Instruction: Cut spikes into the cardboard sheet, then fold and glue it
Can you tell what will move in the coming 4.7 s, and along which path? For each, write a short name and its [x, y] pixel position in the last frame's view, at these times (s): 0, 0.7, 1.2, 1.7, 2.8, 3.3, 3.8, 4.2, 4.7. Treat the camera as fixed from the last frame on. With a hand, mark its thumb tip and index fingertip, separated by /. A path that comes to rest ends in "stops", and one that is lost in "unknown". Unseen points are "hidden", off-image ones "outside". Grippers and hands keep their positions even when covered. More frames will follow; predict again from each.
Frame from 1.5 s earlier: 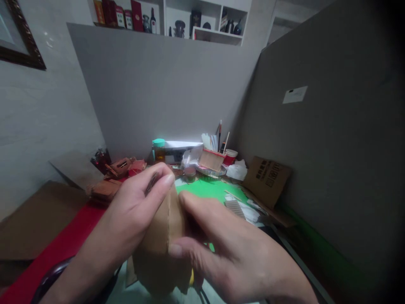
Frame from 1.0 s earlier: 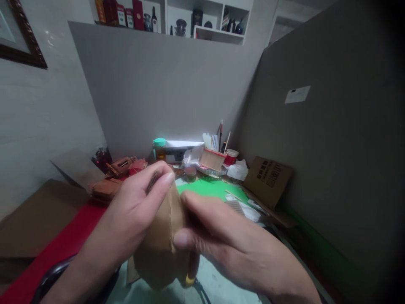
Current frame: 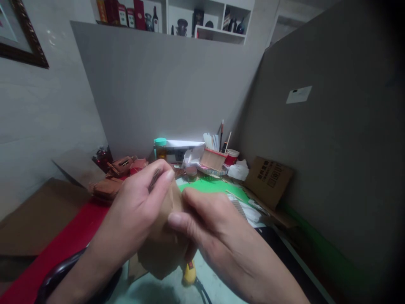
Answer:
folded brown cardboard piece: [163, 234] [162, 230] [171, 234] [165, 233] [116, 213] [104, 199] [108, 214] [144, 226] [152, 235]
left hand: [175, 169]/[171, 190] [176, 167]/[173, 186] [175, 170]/[170, 192] [173, 168]/[169, 190] [95, 137]/[92, 152] [55, 135]/[74, 155] [89, 143]/[106, 169] [142, 161]/[149, 181] [158, 165]/[152, 192]
right hand: [175, 216]/[186, 234] [172, 236]/[185, 232] [175, 191]/[193, 228] [178, 190]/[184, 238] [210, 175]/[211, 191] unknown

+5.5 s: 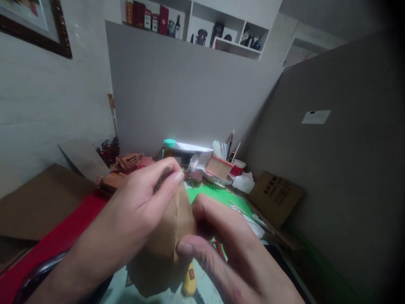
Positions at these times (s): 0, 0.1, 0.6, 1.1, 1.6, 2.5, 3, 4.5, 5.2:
folded brown cardboard piece: [168, 239] [168, 238] [172, 238] [172, 238] [175, 239] [174, 239] [174, 240] [177, 237] [174, 242]
left hand: [185, 170]/[180, 191] [185, 171]/[179, 192] [188, 172]/[182, 193] [189, 174]/[180, 196] [188, 174]/[180, 195] [190, 172]/[179, 195] [188, 174]/[177, 199] [193, 166]/[178, 198] [165, 153]/[182, 168]
right hand: [182, 233]/[185, 236] [182, 232]/[184, 235] [185, 232]/[197, 246] [185, 233]/[189, 239] [182, 225]/[186, 232] [185, 232]/[193, 236] [187, 236]/[200, 244] [188, 235]/[189, 241] [184, 251]/[192, 263]

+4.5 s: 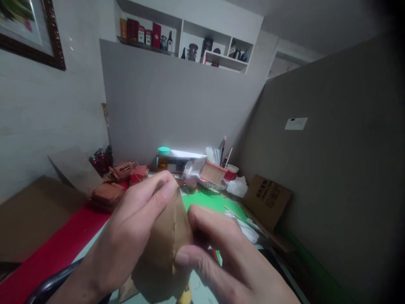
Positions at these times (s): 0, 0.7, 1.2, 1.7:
folded brown cardboard piece: [165, 247] [162, 252] [186, 224] [209, 197]
left hand: [180, 177]/[168, 208] [154, 166]/[172, 178] [141, 159]/[131, 151] [170, 182]/[176, 166]
right hand: [177, 244]/[178, 250] [170, 260]/[178, 271] [198, 216]/[207, 237] [212, 209]/[225, 235]

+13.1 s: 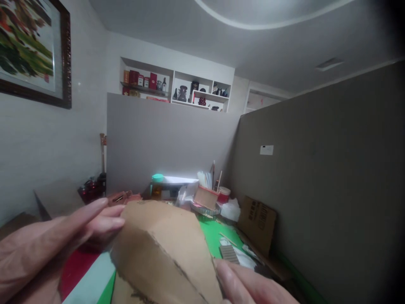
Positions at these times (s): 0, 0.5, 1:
folded brown cardboard piece: hidden [163, 243] [177, 240]

